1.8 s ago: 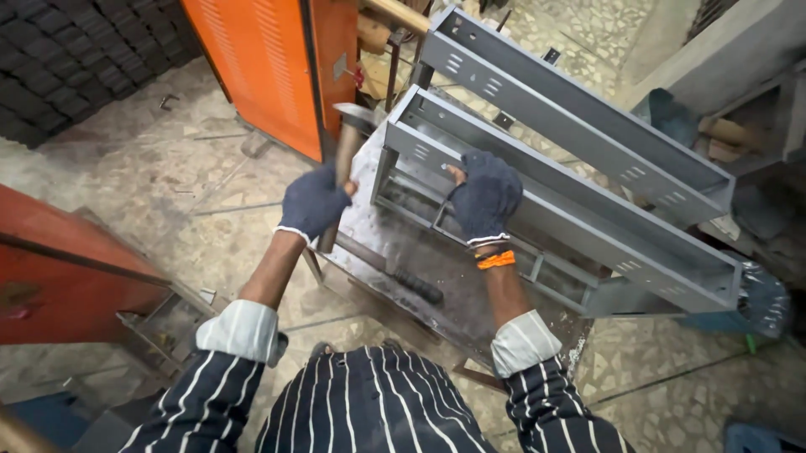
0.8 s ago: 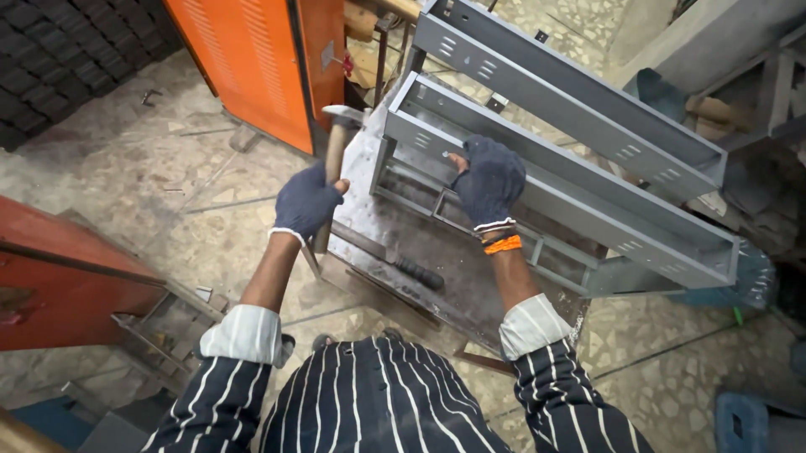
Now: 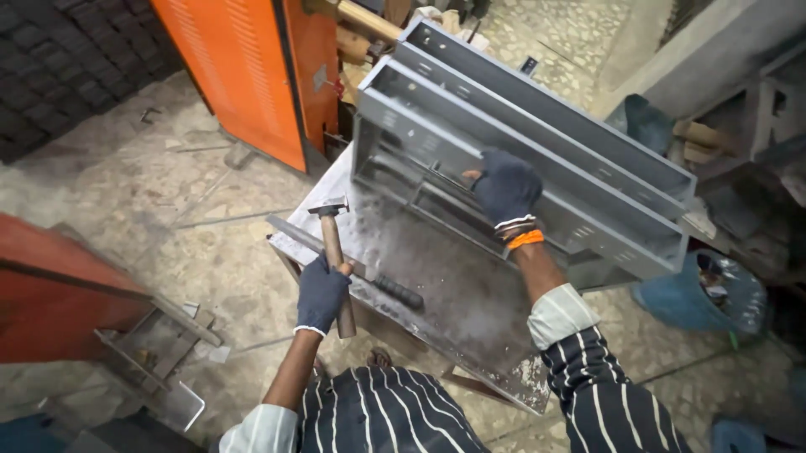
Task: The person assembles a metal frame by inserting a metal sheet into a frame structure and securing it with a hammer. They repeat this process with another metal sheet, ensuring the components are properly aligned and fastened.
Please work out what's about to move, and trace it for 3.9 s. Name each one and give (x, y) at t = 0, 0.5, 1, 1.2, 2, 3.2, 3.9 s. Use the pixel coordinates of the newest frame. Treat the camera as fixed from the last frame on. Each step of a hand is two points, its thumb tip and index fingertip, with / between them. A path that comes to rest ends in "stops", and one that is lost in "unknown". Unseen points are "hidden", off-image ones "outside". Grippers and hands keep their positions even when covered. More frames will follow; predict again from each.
hammer with wooden handle: (335, 258) (331, 282) (356, 296) (362, 259) (340, 249) stops
gray louvered metal frame: (510, 189) (518, 184) (466, 206) stops
left hand: (350, 263)/(342, 267) (348, 281)/(341, 291) (369, 303)/(353, 296) (359, 323)/(352, 334) outside outside outside
right hand: (464, 175)/(480, 156) (469, 162)/(489, 135) (351, 279)/(343, 287) (349, 244)/(351, 254) (292, 334)/(276, 308) outside outside

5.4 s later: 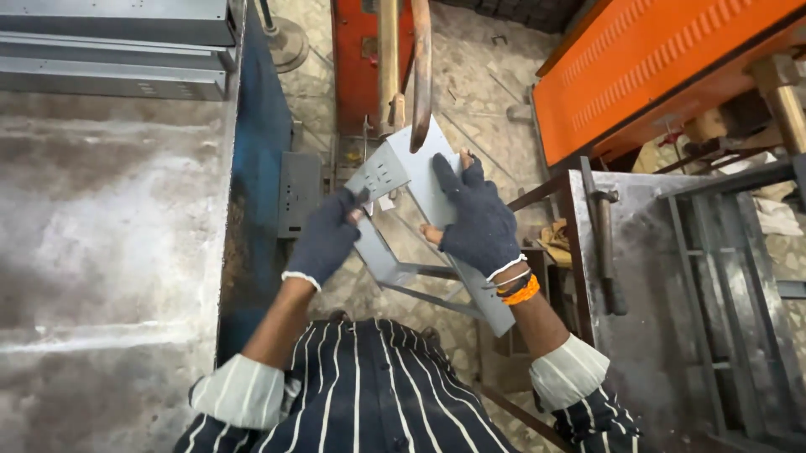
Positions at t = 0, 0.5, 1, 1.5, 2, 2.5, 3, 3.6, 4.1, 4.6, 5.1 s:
gray louvered metal frame: (428, 226) (423, 216) (418, 222) (417, 221) (412, 226) (420, 227) (447, 228) (449, 232) (447, 234) (446, 235) (450, 229)
left hand: (362, 214)/(362, 199) (379, 147)/(380, 132) (410, 156)/(398, 136) (406, 152)/(375, 100) (397, 155)/(392, 122) (398, 197)/(388, 130) (393, 180)/(376, 133) (397, 187)/(374, 140) (404, 191)/(378, 144) (406, 184)/(376, 147) (399, 181)/(376, 143)
right hand: (424, 233)/(437, 156) (424, 229)/(439, 154) (414, 221)/(442, 158) (414, 222)/(435, 154) (416, 228)/(430, 156) (419, 226)/(429, 157) (414, 224)/(426, 156) (419, 226)/(430, 157) (420, 234)/(431, 162) (413, 225)/(427, 155) (412, 216)/(425, 150)

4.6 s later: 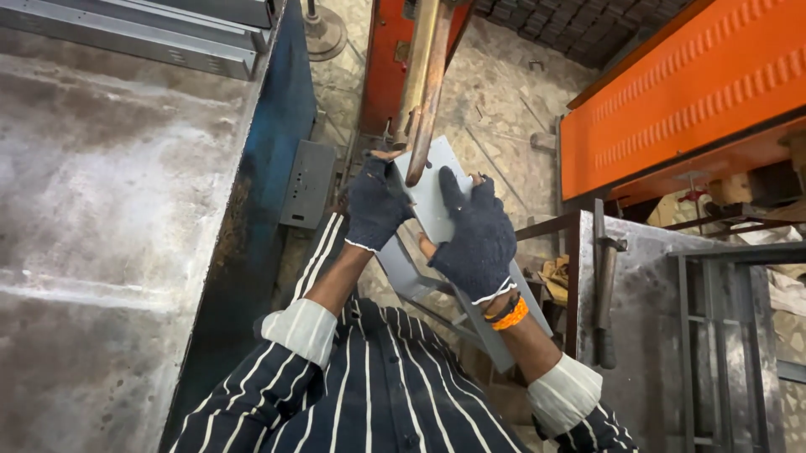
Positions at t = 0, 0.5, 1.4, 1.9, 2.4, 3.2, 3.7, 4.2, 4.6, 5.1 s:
gray louvered metal frame: (451, 254) (455, 250) (458, 252) (461, 247) (457, 233) (465, 245) (478, 235) (472, 258) (454, 262) (461, 260)
left hand: (421, 195)/(398, 153) (414, 190)/(398, 149) (419, 198)/(395, 161) (417, 191)/(396, 153) (417, 181)/(391, 143) (421, 195)/(402, 133) (431, 207)/(398, 154) (433, 214)/(406, 161) (420, 214)/(408, 166) (430, 209)/(413, 164)
right hand: (420, 237)/(447, 170) (421, 228)/(445, 165) (421, 237)/(446, 172) (423, 233)/(443, 167) (419, 221)/(439, 153) (426, 233)/(443, 162) (441, 235)/(449, 169) (433, 242)/(456, 179) (420, 247)/(452, 185) (426, 239)/(455, 180)

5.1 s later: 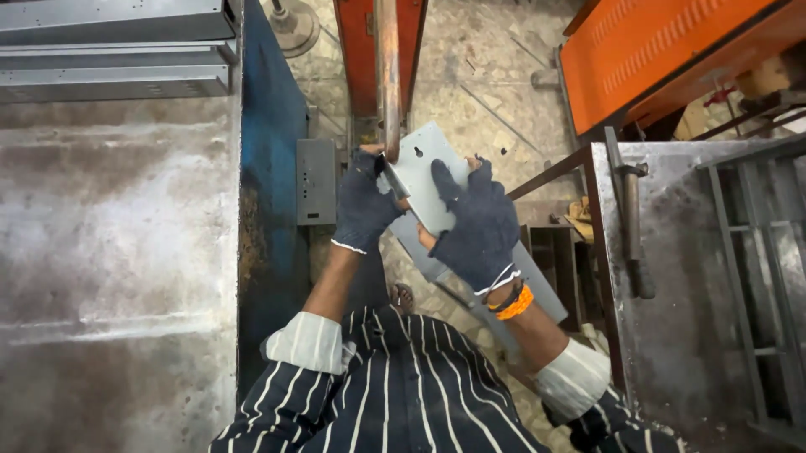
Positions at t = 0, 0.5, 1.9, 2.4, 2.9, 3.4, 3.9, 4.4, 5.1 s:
gray louvered metal frame: (463, 242) (468, 236) (457, 250) (490, 286) (492, 335) (490, 329) (378, 299) (361, 287) (409, 312)
small flat metal strip: hidden hidden hidden hidden (373, 220) (403, 229) (422, 235) (446, 243) hidden
left hand: (421, 195)/(394, 151) (421, 196)/(390, 155) (423, 194)/(399, 143) (381, 258)/(395, 226) (363, 240)/(367, 247) (389, 253)/(393, 250) (454, 286)/(453, 258) (416, 287)/(418, 261) (317, 370)/(300, 332)
right hand: (422, 228)/(437, 162) (426, 232)/(436, 166) (425, 239)/(450, 162) (447, 306)/(468, 229) (482, 385)/(555, 309) (602, 404)/(664, 305) (489, 336)/(510, 295) (448, 324)/(475, 304) (447, 323)/(459, 316)

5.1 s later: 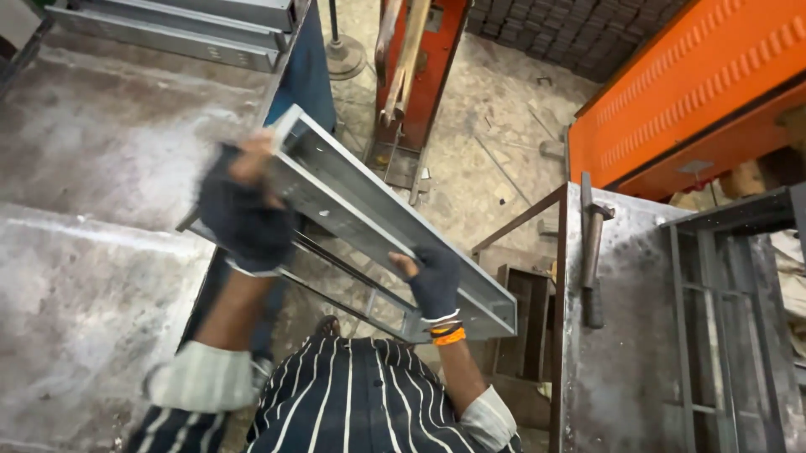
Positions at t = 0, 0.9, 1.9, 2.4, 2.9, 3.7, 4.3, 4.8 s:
gray louvered metal frame: (365, 239) (292, 279) (317, 156) (315, 148) (316, 141) (320, 149) stops
small flat metal strip: hidden (333, 180) (329, 68) (336, 74) (339, 128) (402, 103) hidden hidden
left hand: (272, 178)/(267, 147) (316, 184)/(322, 212) (315, 73)/(321, 95) (311, 75)/(319, 93) (321, 130)/(323, 133) (335, 103)/(334, 79) stops
right hand: (395, 254)/(408, 255) (394, 261)/(393, 240) (350, 145)/(386, 97) (355, 140)/(394, 88) (337, 126)/(353, 120) (414, 113)/(413, 104) (397, 85)/(392, 82) (354, 118)/(390, 79)

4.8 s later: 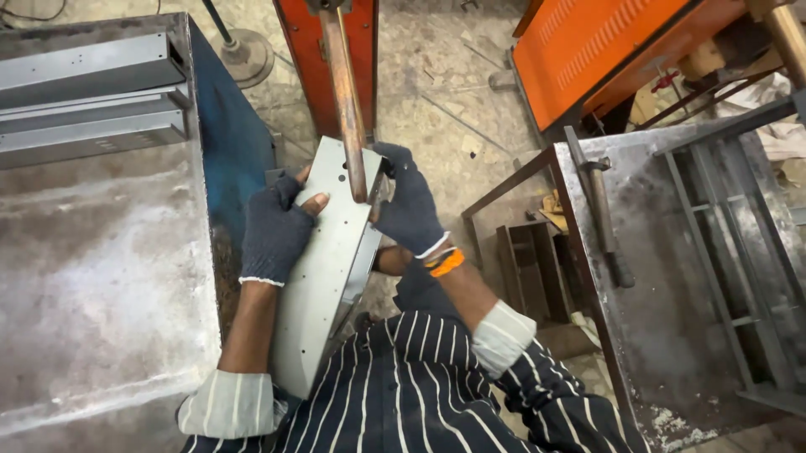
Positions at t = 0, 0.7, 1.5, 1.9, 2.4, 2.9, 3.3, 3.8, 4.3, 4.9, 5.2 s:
gray louvered metal frame: (322, 262) (323, 267) (327, 270) (328, 270) (324, 271) (319, 268) (320, 261) (319, 258) (281, 258) (293, 273) (312, 306)
left hand: (324, 197)/(309, 167) (324, 203)/(313, 172) (327, 212)/(316, 179) (327, 210)/(316, 180) (325, 210)/(313, 179) (327, 211)/(318, 178) (329, 199)/(322, 172) (328, 191)/(321, 167) (321, 182)/(288, 154) (314, 188)/(304, 189) (314, 217)/(310, 230)
right hand: (347, 208)/(371, 148) (352, 206)/(379, 159) (383, 176)/(377, 162) (381, 174)/(376, 164) (384, 180)/(378, 165) (362, 223)/(387, 175) (367, 210)/(390, 160) (372, 215)/(393, 167) (361, 237)/(380, 193) (390, 239)/(388, 211) (410, 247)/(409, 229)

